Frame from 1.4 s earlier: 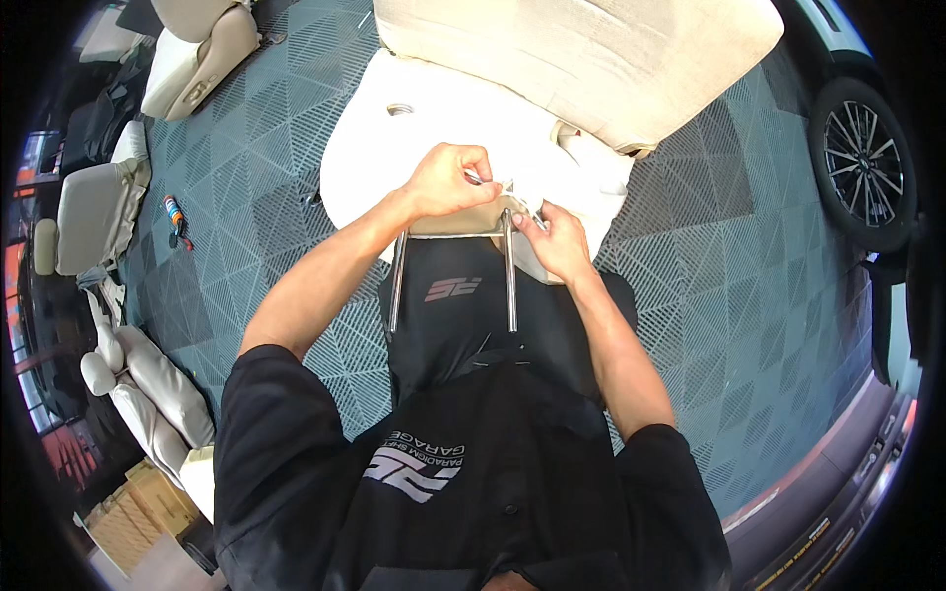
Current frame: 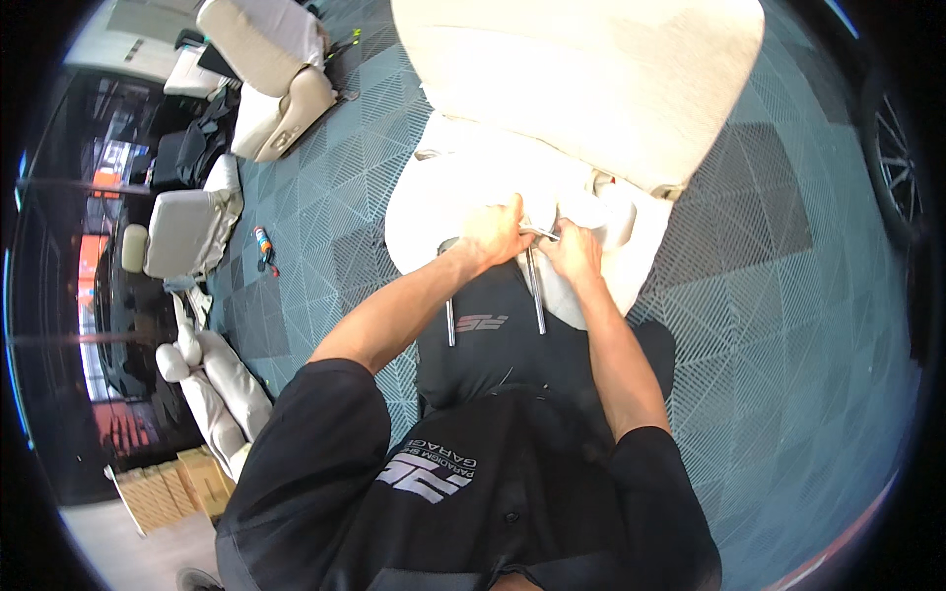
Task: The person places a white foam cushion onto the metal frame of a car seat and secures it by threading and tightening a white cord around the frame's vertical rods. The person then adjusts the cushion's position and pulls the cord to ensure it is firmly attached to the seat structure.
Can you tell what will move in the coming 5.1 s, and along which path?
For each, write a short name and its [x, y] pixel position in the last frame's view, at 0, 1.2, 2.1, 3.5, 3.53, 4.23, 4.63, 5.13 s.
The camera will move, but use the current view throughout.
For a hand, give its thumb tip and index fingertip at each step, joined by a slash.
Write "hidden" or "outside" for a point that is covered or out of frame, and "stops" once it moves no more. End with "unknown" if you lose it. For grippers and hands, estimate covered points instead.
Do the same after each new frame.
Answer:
headrest with white drawstring cover and metal rods: [500, 219] [483, 193] [589, 222] [601, 235] [600, 236] stops
left hand: [534, 237]/[514, 209] [415, 181]/[436, 182] [558, 184]/[550, 190] [517, 206]/[528, 231] [517, 205]/[528, 228] [495, 168]/[514, 178] [536, 183]/[559, 194] [547, 189]/[547, 192]
right hand: [545, 240]/[557, 233] [521, 157]/[560, 142] [607, 197]/[668, 185] [639, 208]/[677, 202] [638, 205]/[675, 199] [635, 206]/[666, 198] [649, 210]/[652, 205] [665, 192]/[635, 207]

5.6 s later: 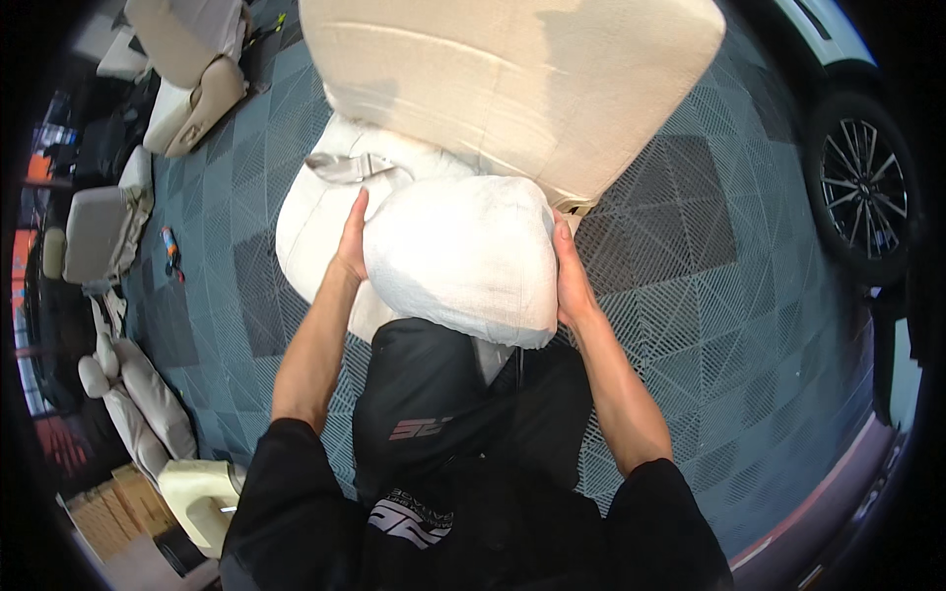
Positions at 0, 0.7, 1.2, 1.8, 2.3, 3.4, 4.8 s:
headrest with white drawstring cover and metal rods: [464, 260] [414, 285] [397, 254] [385, 279] [381, 286] [465, 254] [497, 438]
left hand: [367, 194]/[418, 206] [385, 199]/[384, 171] [373, 257]/[385, 213] [419, 288]/[409, 231] [421, 270]/[402, 260] [520, 160]/[508, 150] [113, 490]/outside
right hand: [558, 220]/[541, 210] [467, 252]/[469, 243] [438, 332]/[443, 327] [392, 374]/[412, 353] [387, 376]/[411, 358] [459, 303]/[473, 293] [607, 356]/[619, 329]

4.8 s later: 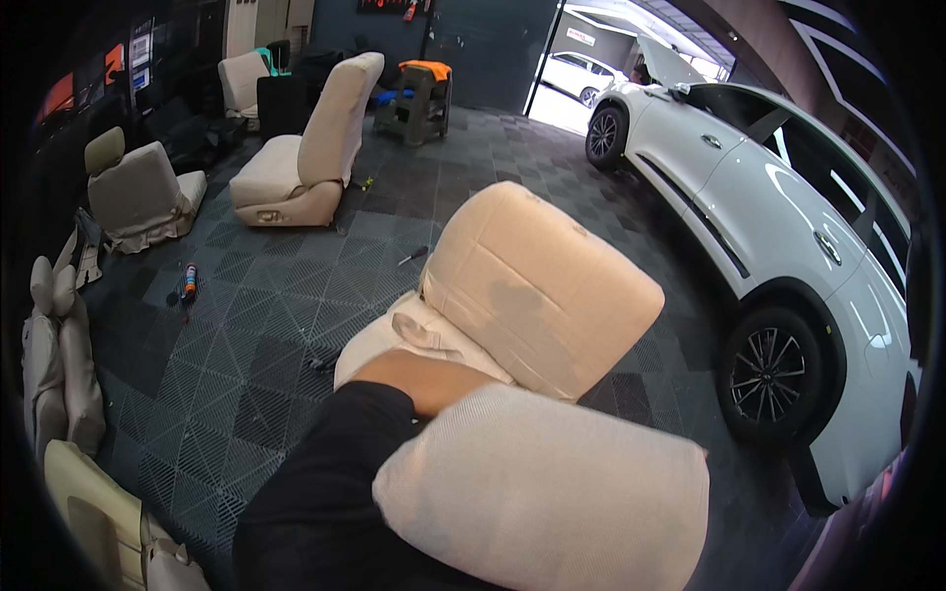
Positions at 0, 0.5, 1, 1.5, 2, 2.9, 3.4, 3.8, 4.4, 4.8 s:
headrest with white drawstring cover and metal rods: [550, 488] [509, 475] [502, 393] [458, 365] [432, 391] [437, 413] [439, 393] [439, 402] [437, 413] [442, 412]
left hand: [544, 351]/[612, 431] [421, 342]/[506, 354] [394, 369]/[421, 321] [403, 366]/[374, 340] [411, 388]/[401, 348] [473, 361]/[461, 360] [453, 379]/[437, 372] [456, 374]/[439, 372] [437, 371]/[419, 373] [389, 366]/[398, 391]
right hand: [582, 481]/[584, 472] [589, 498]/[591, 484] [538, 477]/[543, 449] [487, 410]/[503, 393] [476, 394]/[499, 394] [480, 373]/[485, 372] [436, 383]/[449, 370] [443, 386]/[448, 374] [446, 382]/[454, 374] [458, 379]/[467, 374]

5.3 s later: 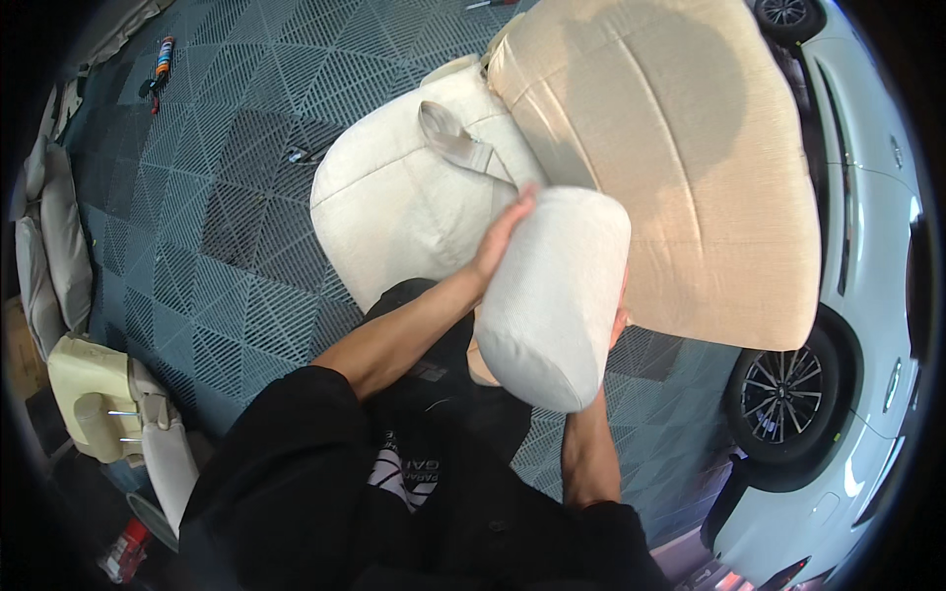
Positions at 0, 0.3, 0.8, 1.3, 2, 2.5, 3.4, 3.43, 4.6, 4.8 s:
headrest with white drawstring cover and metal rods: [554, 295] [584, 351] [520, 335] [496, 335] [490, 308] [560, 366] [485, 254] [483, 254] [282, 172] [282, 161]
left hand: [512, 196]/[540, 196] [579, 258]/[590, 281] [507, 239]/[532, 254] [483, 246]/[515, 264] [464, 259]/[500, 274] [518, 288]/[566, 251] [500, 171]/[488, 110] [486, 178]/[479, 107] [254, 166]/[308, 162] [261, 155]/[321, 146]
right hand: [623, 307]/[613, 267] [626, 364]/[617, 322] [596, 342]/[595, 296] [572, 335]/[598, 313] [527, 263]/[561, 241] [602, 420]/[658, 323] [566, 261]/[569, 198] [563, 260]/[570, 197] [357, 210]/[408, 194] [431, 220]/[433, 212]

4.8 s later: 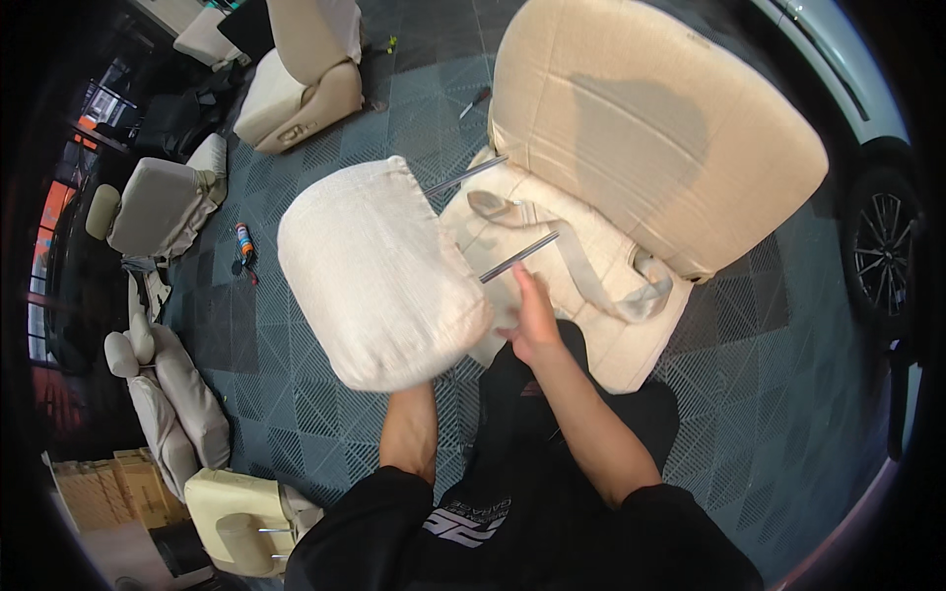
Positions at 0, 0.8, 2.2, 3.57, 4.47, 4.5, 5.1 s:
headrest with white drawstring cover and metal rods: [384, 275] [574, 271] [595, 279] [606, 280] [634, 303] [637, 306] [662, 359]
left hand: [367, 273]/[408, 256] [538, 291]/[515, 237] [485, 276]/[473, 245] [578, 245]/[569, 230] [632, 273]/[625, 270] [638, 278]/[631, 276] [645, 414]/[637, 409]
right hand: [506, 264]/[510, 267] [622, 234]/[622, 223] [524, 319]/[520, 307] [666, 260]/[669, 293] [708, 206]/[687, 224] [708, 211]/[688, 230] [699, 387]/[695, 387]

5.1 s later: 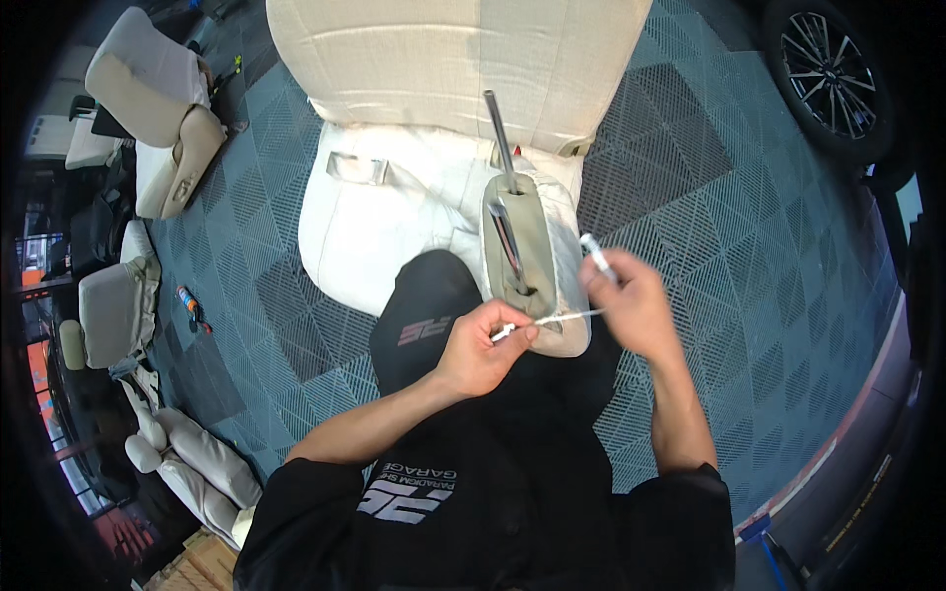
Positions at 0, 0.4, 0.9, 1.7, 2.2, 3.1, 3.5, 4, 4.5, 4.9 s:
headrest with white drawstring cover and metal rods: [529, 259] [532, 282] [527, 293] [541, 287] [549, 281] [539, 289] [532, 298] [539, 289] stops
left hand: [533, 326]/[525, 322] [533, 353]/[520, 344] [515, 350]/[505, 349] [542, 353]/[544, 339] [577, 374]/[573, 361] [517, 217]/[512, 210] [505, 239]/[506, 233] [518, 234]/[500, 230] [502, 247]/[491, 249] [497, 243]/[481, 253]
right hand: [586, 278]/[589, 278] [569, 381]/[593, 379] [588, 377]/[599, 386] [550, 367]/[598, 333] [599, 348]/[618, 349] [521, 382]/[565, 386] [513, 409]/[552, 399] [527, 386]/[573, 381] [515, 380]/[556, 380] [517, 351]/[556, 365]

